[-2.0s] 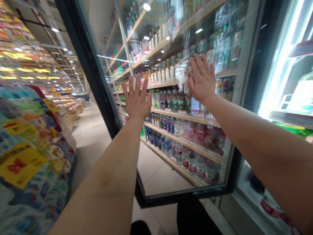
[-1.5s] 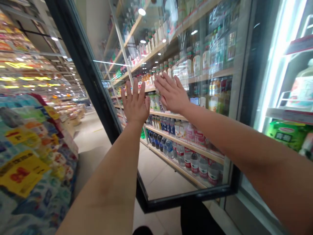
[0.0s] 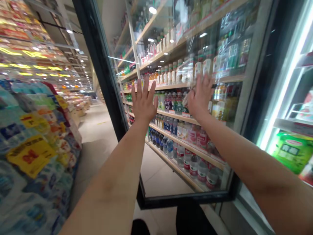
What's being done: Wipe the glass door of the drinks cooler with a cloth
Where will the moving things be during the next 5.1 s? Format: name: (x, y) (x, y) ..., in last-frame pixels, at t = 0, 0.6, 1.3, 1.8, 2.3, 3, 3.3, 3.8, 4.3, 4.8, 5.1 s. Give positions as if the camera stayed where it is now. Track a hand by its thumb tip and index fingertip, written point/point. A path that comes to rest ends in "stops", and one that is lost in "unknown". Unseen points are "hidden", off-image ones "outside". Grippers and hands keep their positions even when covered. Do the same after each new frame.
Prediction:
small pale cleaning cloth: (188, 99) (216, 97) (203, 98) (170, 99) (216, 99) (185, 109) (187, 115) (184, 112) (208, 111) (178, 123) (184, 124)
left hand: (158, 97)/(155, 82) (158, 96)/(156, 81) (158, 97)/(156, 82) (157, 97)/(156, 81) (157, 97)/(156, 81) (155, 110)/(158, 97) (157, 124)/(159, 111) (158, 126)/(158, 113) stops
right hand: (193, 93)/(197, 77) (214, 96)/(222, 85) (204, 94)/(205, 80) (171, 100)/(168, 86) (217, 97)/(220, 84) (186, 113)/(184, 101) (189, 122)/(181, 114) (183, 117)/(179, 105) (208, 113)/(207, 102) (178, 127)/(174, 117) (186, 129)/(181, 120)

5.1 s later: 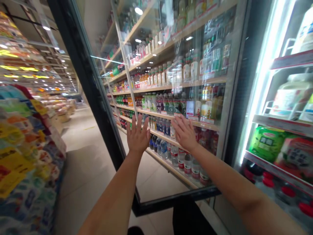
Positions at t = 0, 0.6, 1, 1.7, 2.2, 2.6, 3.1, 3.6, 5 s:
small pale cleaning cloth: (175, 125) hidden hidden (162, 121) (201, 104) (202, 102) (204, 98) hidden (165, 92)
left hand: (149, 129)/(148, 117) (148, 129)/(148, 118) (148, 129)/(148, 118) (148, 129)/(148, 118) (149, 129)/(148, 118) (143, 114)/(142, 103) (144, 99)/(142, 82) (146, 100)/(143, 84) (142, 101)/(142, 87)
right hand: (177, 130)/(171, 121) (183, 124)/(182, 113) (183, 129)/(179, 119) (162, 130)/(157, 120) (200, 106)/(202, 94) (188, 115)/(182, 105) (203, 99)/(206, 86) (191, 110)/(184, 101) (164, 97)/(161, 83)

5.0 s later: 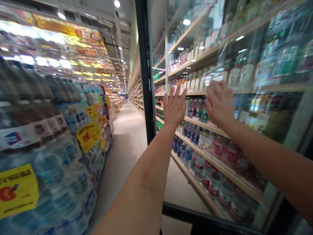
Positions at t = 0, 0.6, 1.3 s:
small pale cleaning cloth: (209, 97) (216, 93) (225, 88)
right hand: (207, 101)/(206, 87) (279, 77)/(290, 61) (225, 93)/(223, 79)

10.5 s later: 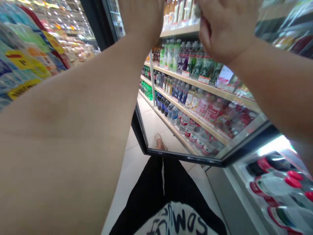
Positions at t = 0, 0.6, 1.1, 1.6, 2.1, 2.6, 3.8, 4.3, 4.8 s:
small pale cleaning cloth: (199, 13) (201, 17) (193, 20) hidden hidden hidden hidden hidden (185, 85)
right hand: (203, 16)/outside (204, 20)/outside (194, 45)/(178, 26) (193, 44)/(184, 14) outside (156, 27)/(132, 6) (233, 76)/(232, 54) (193, 95)/(193, 76) (215, 92)/(223, 74)

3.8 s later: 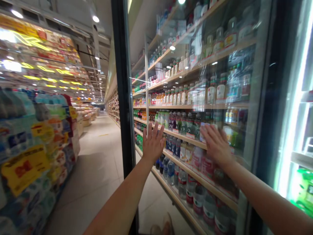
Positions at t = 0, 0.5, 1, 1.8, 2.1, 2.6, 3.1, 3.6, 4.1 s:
left hand: (163, 137)/(164, 125) (172, 144)/(167, 130) (194, 160)/(188, 145) (186, 161)/(194, 151) (169, 159)/(173, 147) (156, 172)/(164, 160) (152, 164)/(154, 151) (180, 162)/(187, 155) (182, 142)/(190, 135)
right hand: (207, 141)/(200, 130) (184, 155)/(181, 144) (200, 152)/(199, 140) (197, 154)/(200, 142) stops

